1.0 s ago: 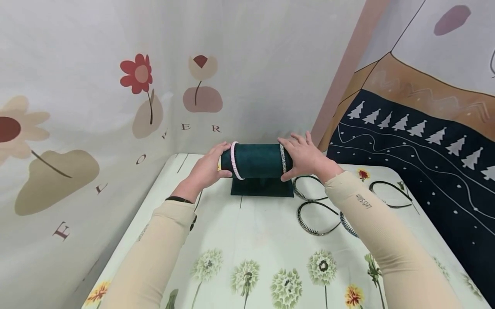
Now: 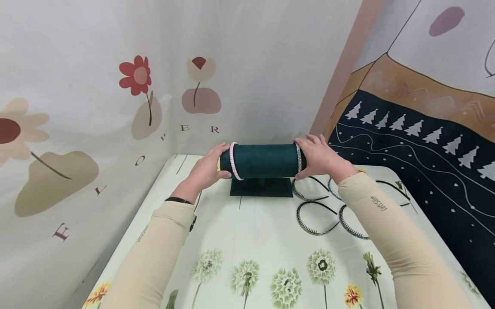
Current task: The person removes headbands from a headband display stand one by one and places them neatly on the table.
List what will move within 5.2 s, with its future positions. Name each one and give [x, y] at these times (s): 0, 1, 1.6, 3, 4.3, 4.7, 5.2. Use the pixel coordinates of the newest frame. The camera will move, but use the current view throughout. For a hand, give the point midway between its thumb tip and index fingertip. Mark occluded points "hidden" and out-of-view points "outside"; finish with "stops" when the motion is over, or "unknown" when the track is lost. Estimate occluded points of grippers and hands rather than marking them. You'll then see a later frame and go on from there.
dark gray toothed headband: [299, 159] [302, 159] [308, 158] [321, 161] [401, 225] [399, 227] [397, 226]
right hand: [288, 158] [291, 158] [296, 158] [315, 159] [395, 226] stops

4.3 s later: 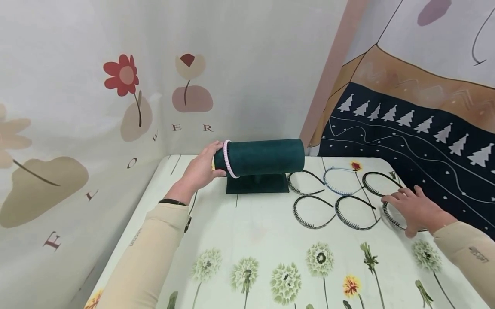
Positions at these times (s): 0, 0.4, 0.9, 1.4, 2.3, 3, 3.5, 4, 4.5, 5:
right hand: [390, 217] [390, 219] [387, 219] [388, 216] [392, 213] [399, 214] [399, 215] [399, 216] [402, 214] [393, 185]

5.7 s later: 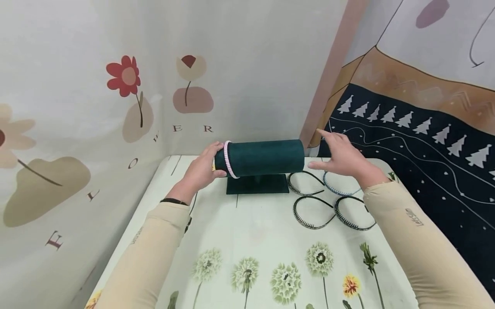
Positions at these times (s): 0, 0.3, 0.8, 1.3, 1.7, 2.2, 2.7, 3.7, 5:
pink toothed headband: [227, 160] [227, 160] [227, 160] [227, 160] [227, 160] [227, 160] [225, 158] [225, 160] [266, 154]
right hand: [307, 147] [290, 143] [265, 141] [250, 143] [239, 145] [217, 148] [214, 155] [216, 159] [256, 153]

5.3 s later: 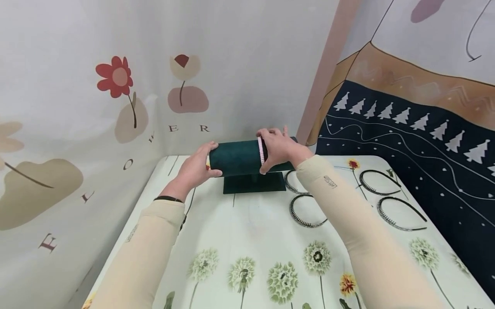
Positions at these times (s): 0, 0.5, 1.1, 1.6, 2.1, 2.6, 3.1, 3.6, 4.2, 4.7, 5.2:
pink toothed headband: [261, 152] [270, 154] [285, 153] [287, 153] [291, 153] [307, 151] [326, 167] [317, 194] [295, 199] [275, 212] [258, 223]
right hand: [251, 151] [260, 153] [275, 152] [275, 152] [279, 153] [296, 153] [317, 166] [308, 188] [281, 200] [261, 212] [246, 227]

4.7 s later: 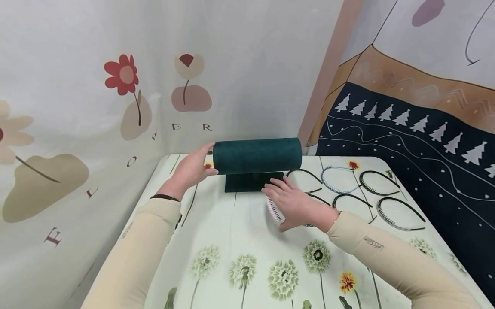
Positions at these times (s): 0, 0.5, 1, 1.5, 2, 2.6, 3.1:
pink toothed headband: [277, 210] [259, 221] [261, 221] [260, 213] [263, 210] [262, 210] hidden
right hand: [263, 210] [248, 225] [249, 223] [247, 215] stops

